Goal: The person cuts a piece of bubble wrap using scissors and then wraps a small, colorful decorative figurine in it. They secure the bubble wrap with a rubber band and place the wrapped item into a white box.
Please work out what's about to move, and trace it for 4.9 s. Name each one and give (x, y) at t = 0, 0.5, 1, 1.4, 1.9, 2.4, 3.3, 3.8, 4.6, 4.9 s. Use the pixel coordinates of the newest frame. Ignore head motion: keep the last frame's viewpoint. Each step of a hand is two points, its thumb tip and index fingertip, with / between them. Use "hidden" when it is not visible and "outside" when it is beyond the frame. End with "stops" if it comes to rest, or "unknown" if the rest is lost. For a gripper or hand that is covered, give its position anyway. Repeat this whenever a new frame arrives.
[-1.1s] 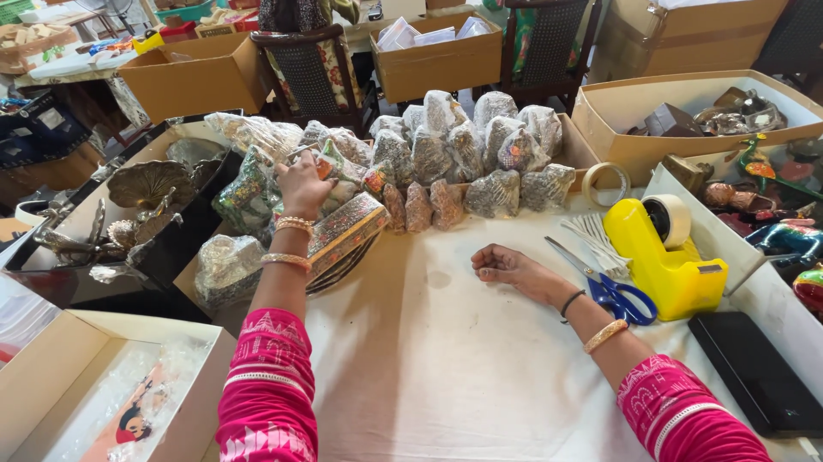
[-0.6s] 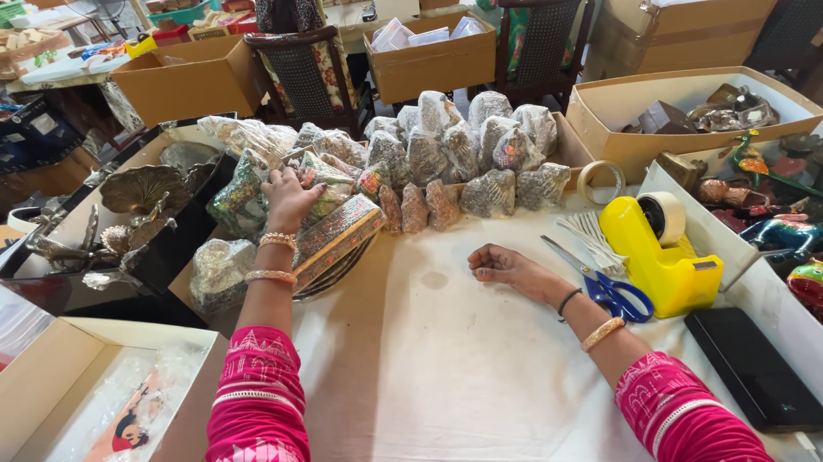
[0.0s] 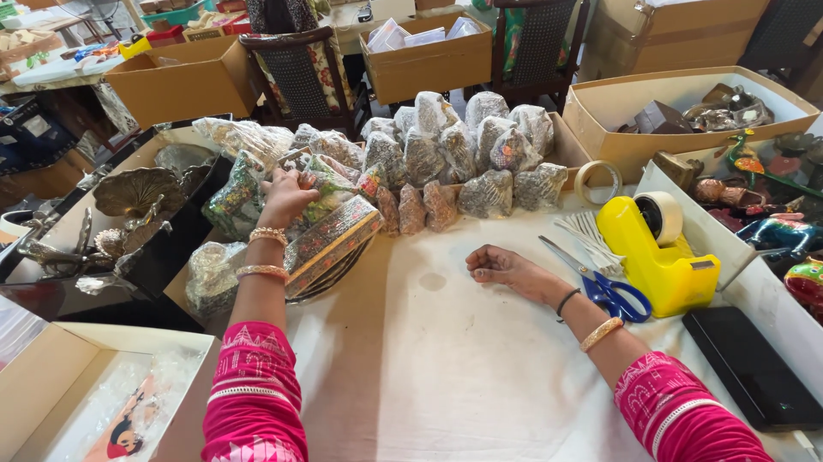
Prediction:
clear bubble wrap piece: (157, 384) (157, 384) (157, 384) (157, 384) (157, 384) (157, 384) (157, 384) (152, 416) (129, 418) (147, 404)
left hand: (319, 194)/(305, 187) (346, 187)/(312, 168) (479, 311)/(481, 276) (448, 308)/(440, 266) (410, 279)/(404, 260) (212, 265)/(193, 259) (120, 408)/(120, 398) (142, 424)/(156, 384) (119, 397)/(113, 391) (125, 400)/(120, 390)
right hand: (475, 278)/(468, 266) (478, 277)/(471, 264) (484, 285)/(477, 273) (516, 287)/(515, 272) (528, 274)/(534, 258) (530, 264)/(535, 243) (521, 266)/(524, 246) (524, 267)/(527, 247) (424, 296)/(418, 276) (218, 373)/(196, 330)

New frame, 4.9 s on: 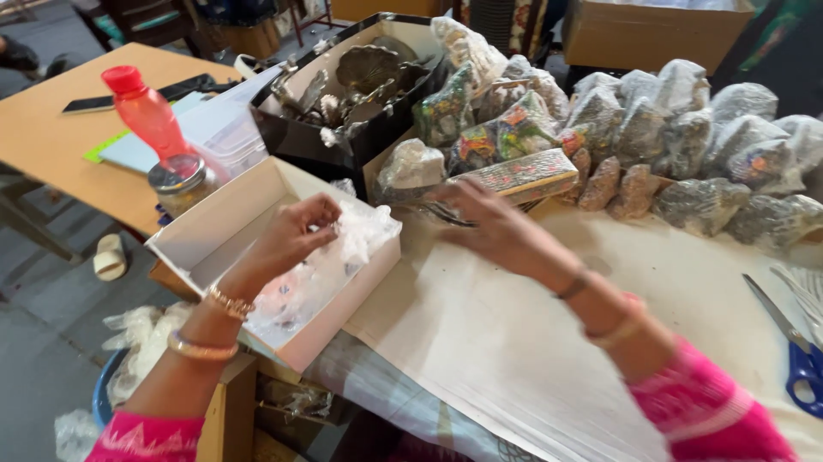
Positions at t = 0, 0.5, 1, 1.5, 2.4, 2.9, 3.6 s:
clear bubble wrap piece: (347, 241) (351, 255) (325, 265) (334, 237) (358, 240) (374, 215) (278, 205)
left hand: (336, 230)/(333, 221) (320, 291)/(317, 253) (287, 266)/(286, 257) (317, 245)/(311, 240) (347, 290)/(349, 247) (355, 282)/(347, 232) (289, 214)/(296, 204)
right hand: (437, 240)/(432, 197) (374, 254)/(357, 236) (365, 242)/(364, 245) (346, 240)/(341, 228) (369, 216)/(364, 208) (393, 188)/(385, 168) (347, 261)/(359, 235)

